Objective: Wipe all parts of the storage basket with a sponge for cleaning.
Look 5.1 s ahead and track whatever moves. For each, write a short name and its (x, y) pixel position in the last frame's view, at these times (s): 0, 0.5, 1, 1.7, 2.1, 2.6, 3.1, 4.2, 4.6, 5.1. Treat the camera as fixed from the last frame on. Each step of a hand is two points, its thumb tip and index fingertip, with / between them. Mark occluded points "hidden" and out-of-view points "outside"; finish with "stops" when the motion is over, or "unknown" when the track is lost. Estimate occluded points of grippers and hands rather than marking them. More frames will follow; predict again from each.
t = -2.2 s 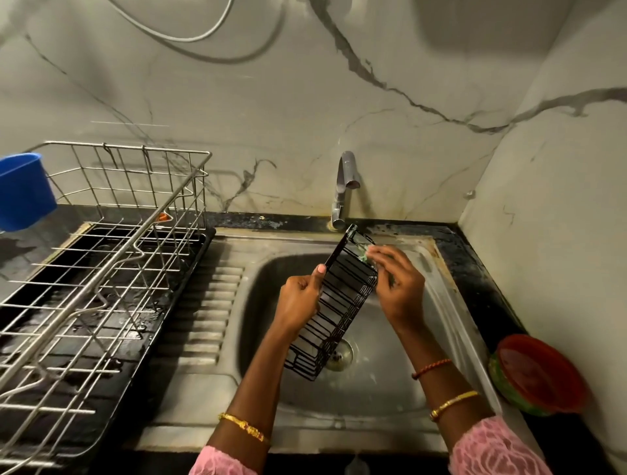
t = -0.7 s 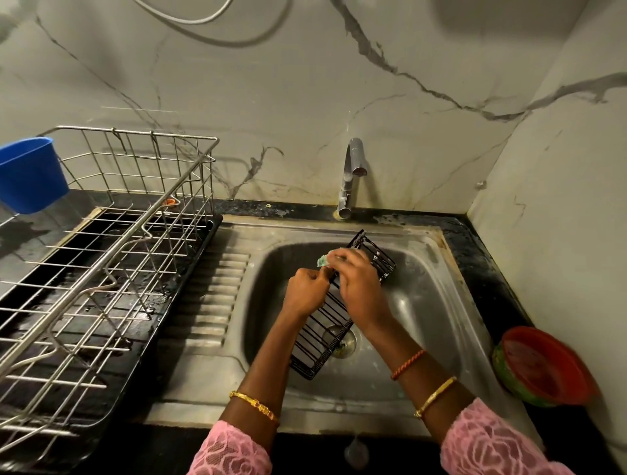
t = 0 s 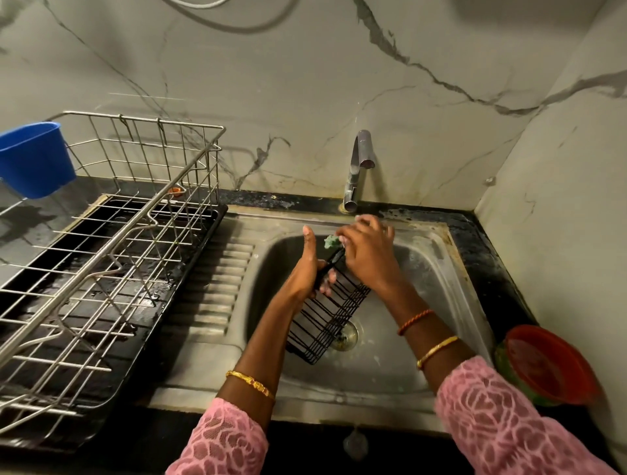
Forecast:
black wire basket: (336, 304) (332, 289) (325, 293) (331, 278) (353, 270) (330, 278) (335, 266) (340, 253) (355, 249) (339, 255)
small green sponge: (331, 241) (351, 237) (383, 235) (370, 239) (305, 253) (324, 253) (311, 288) (324, 272) (312, 260) (338, 284)
left hand: (311, 228)/(346, 270) (304, 243)/(321, 267) (277, 241)/(287, 269) (272, 230)/(283, 250) (276, 229)/(292, 255) (270, 227)/(296, 245) (268, 228)/(288, 253) (283, 238)/(297, 256) (289, 241)/(303, 261) (286, 241)/(301, 259)
right hand: (345, 237)/(337, 230) (354, 228)/(347, 232) (384, 237)/(384, 230) (382, 249)/(377, 235) (315, 270)/(299, 257) (331, 249)/(320, 241) (323, 292)/(313, 280) (329, 278)/(321, 268) (319, 264)/(310, 253) (324, 274)/(320, 262)

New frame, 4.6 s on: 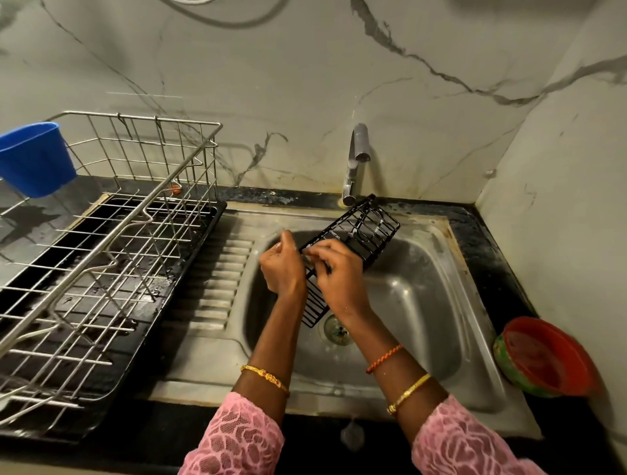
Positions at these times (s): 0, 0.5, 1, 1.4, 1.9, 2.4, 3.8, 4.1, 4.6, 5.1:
black wire basket: (351, 243) (335, 249) (333, 259) (333, 250) (337, 248) (329, 264) (331, 262) (328, 263) (327, 264) (324, 254)
small green sponge: (309, 255) (334, 278) (342, 271) (324, 258) (321, 258) (317, 242) (349, 257) (349, 240) (356, 236) (362, 249)
left hand: (286, 236)/(299, 256) (283, 236)/(297, 253) (285, 237)/(296, 253) (278, 239)/(292, 251) (281, 238)/(294, 251) (285, 238)/(293, 251) (280, 239)/(289, 253) (281, 239)/(289, 253) (282, 236)/(290, 249) (276, 235)/(283, 244)
right hand: (315, 259)/(306, 247) (321, 268)/(316, 257) (353, 278)/(351, 265) (332, 274)/(324, 262) (336, 276)/(324, 262) (329, 247)/(322, 232) (352, 259)/(349, 251) (346, 242)/(345, 232) (360, 238)/(359, 227) (362, 247)/(360, 237)

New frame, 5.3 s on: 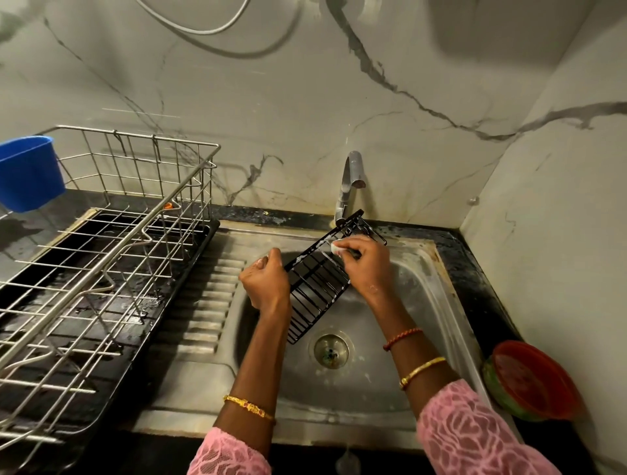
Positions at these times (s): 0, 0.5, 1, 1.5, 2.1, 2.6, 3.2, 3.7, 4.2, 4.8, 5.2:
black wire basket: (322, 275) (321, 276) (319, 280) (322, 279) (323, 277) (323, 273) (317, 269) (312, 268) (310, 264) (315, 286) (322, 301)
small green sponge: (338, 248) (346, 233) (353, 252) (366, 245) (366, 258) (373, 266) (377, 269) (368, 246) (358, 212) (332, 253) (340, 286)
left hand: (275, 255)/(282, 264) (277, 253)/(282, 266) (277, 255)/(283, 269) (276, 257)/(283, 268) (279, 255)/(284, 267) (271, 255)/(278, 264) (264, 250)/(267, 264) (257, 249)/(262, 264) (254, 250)/(256, 264) (277, 234)/(287, 255) (309, 221)/(316, 243)
right hand: (343, 251)/(342, 241) (346, 234)/(345, 225) (355, 255)/(353, 247) (367, 247)/(367, 239) (368, 259)/(365, 250) (376, 261)/(373, 252) (378, 264)/(375, 256) (368, 252)/(365, 244) (356, 218)/(356, 208) (329, 254)/(325, 243) (330, 275)/(333, 250)

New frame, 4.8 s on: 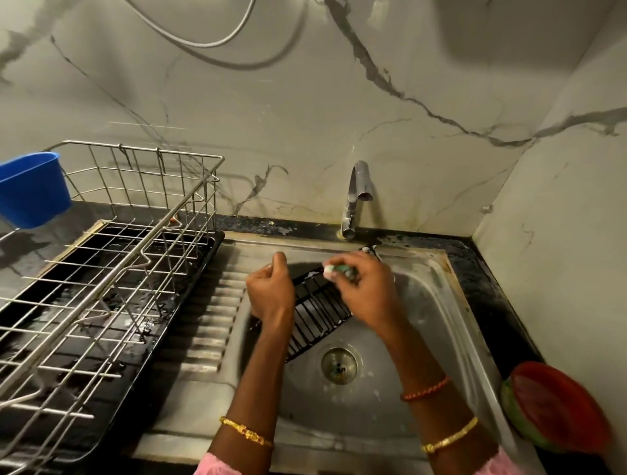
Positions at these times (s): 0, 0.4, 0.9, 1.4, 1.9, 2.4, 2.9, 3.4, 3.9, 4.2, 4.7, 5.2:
black wire basket: (319, 306) (326, 322) (340, 319) (339, 324) (347, 329) (353, 330) (368, 299) (358, 346) (352, 314) (350, 322) (360, 303) (347, 310)
small green sponge: (337, 271) (345, 306) (383, 274) (338, 268) (342, 277) (344, 279) (345, 318) (361, 265) (380, 296) (371, 294) (346, 330) (382, 315)
left hand: (280, 252)/(290, 273) (313, 237)/(320, 262) (315, 261)/(308, 302) (325, 258)/(316, 299) (314, 226)/(344, 291) (320, 229)/(360, 298) (312, 231)/(372, 275) (363, 262)/(380, 284) (353, 270)/(363, 267) (352, 281)/(368, 279) (346, 276)/(363, 269) (325, 264)/(344, 258)
right hand: (333, 272)/(329, 261) (334, 295)/(338, 268) (382, 273)/(377, 261) (352, 278)/(335, 256) (348, 296)/(330, 270) (360, 293)/(350, 265) (358, 330)/(334, 318) (373, 275)/(363, 268) (389, 301)/(384, 281) (380, 292)/(375, 276) (358, 341)/(344, 315) (381, 328)/(377, 309)

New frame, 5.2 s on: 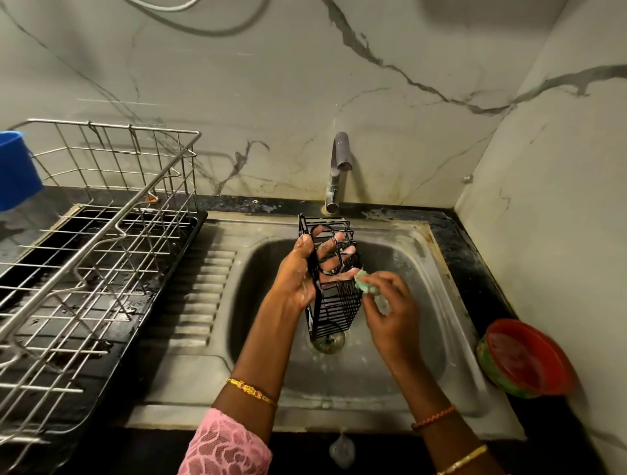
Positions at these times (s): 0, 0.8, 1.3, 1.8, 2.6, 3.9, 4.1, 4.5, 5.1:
small green sponge: (363, 281) (367, 279) (361, 291) (367, 281) (347, 272) (331, 270) (360, 281) (352, 257) (328, 261)
left hand: (307, 235)/(326, 229) (300, 242)/(318, 234) (293, 243)/(309, 234) (294, 243)/(311, 236) (291, 243)/(313, 238) (298, 245)/(320, 247) (291, 241)/(315, 242) (300, 242)/(323, 247) (301, 242)/(323, 249)
right hand: (364, 294)/(359, 276) (364, 287)/(370, 272) (363, 295)/(359, 280) (372, 282)/(367, 266) (357, 277)/(349, 265) (339, 269)/(328, 261) (365, 279)/(355, 270) (356, 259)/(353, 245) (337, 259)/(330, 250)

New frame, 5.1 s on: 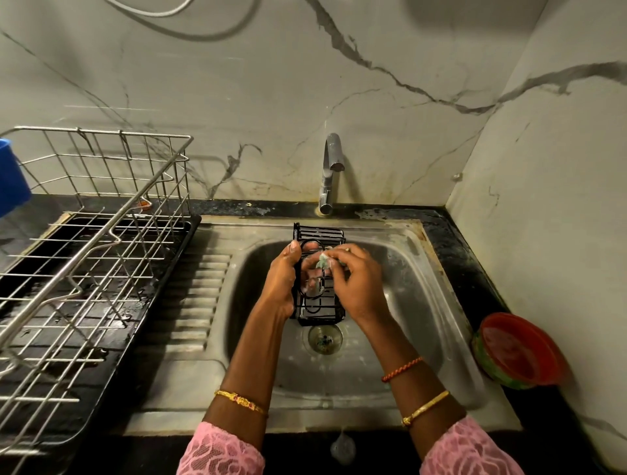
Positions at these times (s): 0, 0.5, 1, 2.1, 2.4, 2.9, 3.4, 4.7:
black wire basket: (318, 277) (317, 276) (317, 279) (318, 292) (320, 300) (320, 293) (316, 298) (318, 290)
small green sponge: (324, 261) (359, 276) (346, 263) (335, 257) (326, 251) (358, 250) (360, 264) (361, 212)
left hand: (296, 242)/(319, 248) (291, 244)/(313, 250) (299, 245)/(315, 255) (309, 254)/(322, 265) (312, 258)/(324, 266) (302, 256)/(311, 267) (298, 262)/(307, 272) (304, 220)/(312, 235)
right hand: (333, 258)/(326, 249) (358, 272)/(353, 261) (351, 261)/(348, 252) (343, 256)/(337, 247) (328, 248)/(324, 241) (347, 248)/(345, 238) (351, 262)/(348, 254) (361, 211)/(356, 205)

